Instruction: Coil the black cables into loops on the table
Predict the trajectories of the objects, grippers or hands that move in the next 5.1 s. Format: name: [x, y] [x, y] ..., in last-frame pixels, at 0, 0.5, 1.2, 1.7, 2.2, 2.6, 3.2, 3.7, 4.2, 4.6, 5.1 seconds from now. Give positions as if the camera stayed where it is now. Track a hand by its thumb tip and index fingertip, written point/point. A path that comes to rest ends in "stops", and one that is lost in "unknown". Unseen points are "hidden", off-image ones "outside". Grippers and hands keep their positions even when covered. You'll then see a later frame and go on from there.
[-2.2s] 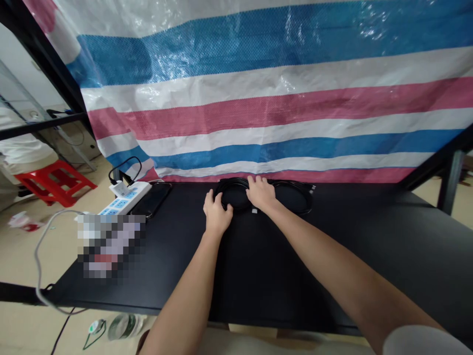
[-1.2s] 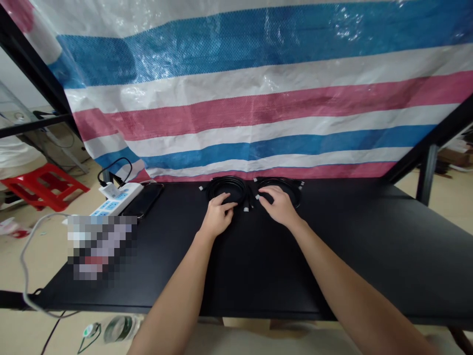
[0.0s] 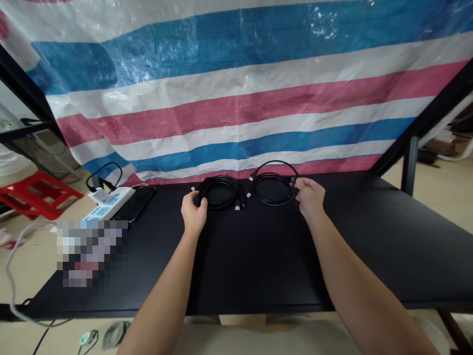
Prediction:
black cable with silver plugs: [273, 183] [269, 190] [247, 205] [239, 222] [240, 185] [242, 184] [238, 183] [245, 178] [245, 183] [250, 188] [233, 195]
left hand: [203, 197]/[199, 192] [242, 212]/[237, 197] [192, 187]/[200, 209] [192, 184]/[203, 204] [142, 197]/[153, 209] [134, 198]/[145, 203] [161, 186]/[167, 194] [193, 187]/[194, 199] [209, 192]/[206, 203] [205, 193]/[204, 203] [213, 194]/[205, 194]
right hand: [294, 176]/[294, 182] [291, 187]/[294, 185] [305, 179]/[309, 178] [268, 212]/[268, 210] [318, 174]/[318, 178] [328, 172]/[329, 179] [288, 174]/[292, 182] [262, 189]/[278, 184] [275, 189]/[267, 192] [259, 186]/[274, 195] [243, 195]/[249, 201]

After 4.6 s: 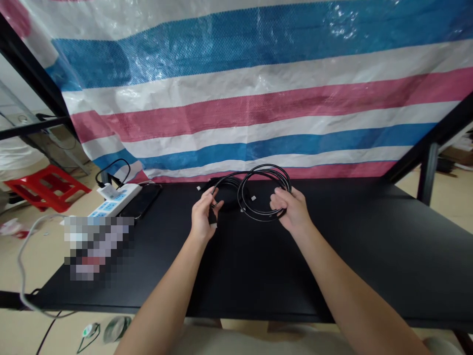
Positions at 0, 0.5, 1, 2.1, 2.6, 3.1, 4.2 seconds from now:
black cable with silver plugs: hidden hidden hidden hidden [244, 197] [276, 192] hidden
black cable with silver plugs: [260, 190] [241, 197] [223, 188] [220, 192] [243, 196] [276, 191] [278, 196]
bundle of coiled black cables: [225, 194] [225, 194] [225, 194] [225, 194] [243, 199] [276, 194] [276, 198]
left hand: [212, 193]/[212, 203] [220, 195]/[212, 194] [206, 192]/[202, 188] [214, 203]/[209, 195] [198, 202]/[196, 197] [200, 202]/[199, 197] [197, 204]/[205, 210]
right hand: [269, 188]/[284, 199] [251, 197]/[257, 203] [237, 179]/[240, 187] [216, 206]/[220, 199] [243, 218]/[244, 212] [279, 209]/[275, 203] [306, 199]/[302, 195]

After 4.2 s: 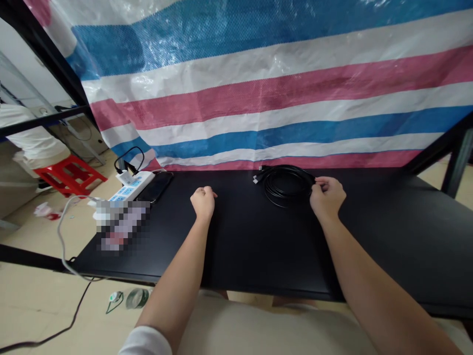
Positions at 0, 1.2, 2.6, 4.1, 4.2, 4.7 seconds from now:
black cable with silver plugs: [287, 183] [287, 184] [278, 172] [241, 173] [246, 172] [253, 168]
left hand: [208, 189]/[215, 195] [211, 197]/[213, 192] [242, 184]/[241, 192] [182, 172]/[194, 184] [186, 173]/[195, 187] [183, 182]/[182, 181]
right hand: [316, 186]/[312, 182] [318, 184]/[307, 186] [310, 185]/[291, 186] [297, 170]/[296, 173] [298, 164]/[298, 169] [358, 153]/[347, 173]

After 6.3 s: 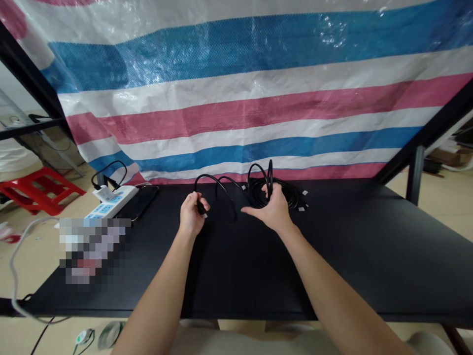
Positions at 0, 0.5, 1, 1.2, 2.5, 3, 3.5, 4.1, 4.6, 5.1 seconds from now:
black cable with silver plugs: [238, 185] [241, 187] [241, 192] [245, 195] [234, 201] [223, 206] [216, 199] [216, 196] [217, 196] [220, 194]
left hand: [197, 187]/[199, 197] [207, 193]/[205, 198] [205, 192]/[205, 200] [213, 196]/[210, 200] [219, 196]/[219, 210] [206, 207]/[202, 207] [217, 213]/[205, 201] [207, 211]/[207, 200] [212, 213]/[208, 201] [219, 212]/[213, 200]
right hand: [244, 207]/[265, 192] [259, 192]/[261, 190] [249, 198]/[258, 199] [256, 196]/[266, 198] [250, 189]/[251, 202] [236, 201]/[237, 208] [226, 194]/[228, 188] [221, 206]/[223, 200] [226, 205]/[226, 201] [290, 194]/[289, 191]

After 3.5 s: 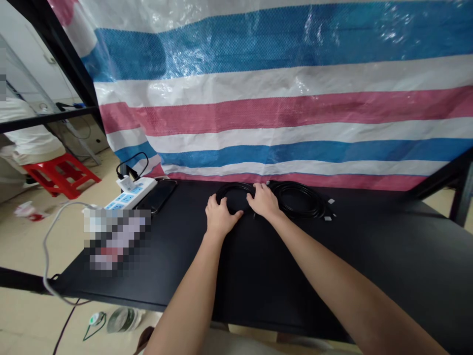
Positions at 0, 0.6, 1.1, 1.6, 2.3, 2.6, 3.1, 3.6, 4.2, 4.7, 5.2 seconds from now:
black cable with silver plugs: hidden hidden hidden [297, 197] [307, 188] [308, 191] [289, 193] [263, 187] [262, 196] [270, 193] [268, 194]
left hand: [238, 212]/[225, 199] [228, 209]/[227, 198] [233, 212]/[228, 199] [240, 211]/[234, 199] [237, 203]/[234, 195] [278, 223]/[267, 201] [234, 189]/[231, 205] [193, 182]/[206, 203] [175, 186]/[189, 198] [189, 182]/[194, 188] [182, 181]/[193, 192]
right hand: [248, 194]/[249, 187] [242, 205]/[243, 200] [248, 205]/[247, 201] [319, 200]/[318, 197] [341, 186]/[334, 188] [344, 187]/[337, 189] [338, 197]/[337, 192] [315, 203]/[314, 201] [360, 186]/[353, 196] [354, 186]/[351, 191] [311, 191]/[332, 192]

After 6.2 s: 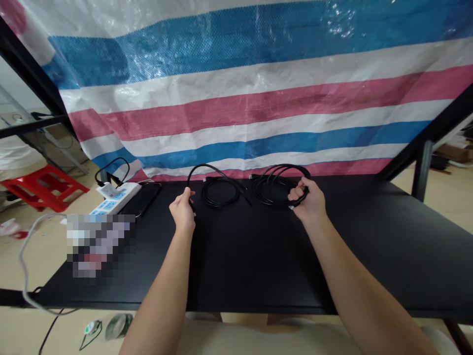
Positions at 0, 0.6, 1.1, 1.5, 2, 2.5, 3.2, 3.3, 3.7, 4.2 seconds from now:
black cable with silver plugs: [253, 185] [244, 187] [266, 183] [251, 194] [239, 199] [236, 206] [222, 192] stops
left hand: [189, 185]/[192, 194] [206, 191]/[209, 200] [214, 191]/[213, 198] [247, 208]/[237, 199] [230, 191]/[226, 201] [226, 191]/[216, 203] [211, 195]/[202, 187] [209, 195]/[199, 186] [216, 203]/[212, 192] [218, 208]/[221, 199]
right hand: [299, 171]/[300, 185] [236, 216]/[254, 204] [277, 178]/[286, 191] [272, 185]/[273, 206] [249, 196]/[259, 208] [247, 200]/[256, 213] [233, 188]/[236, 195] [230, 185]/[234, 191] [230, 185]/[236, 184] [223, 196]/[226, 188]

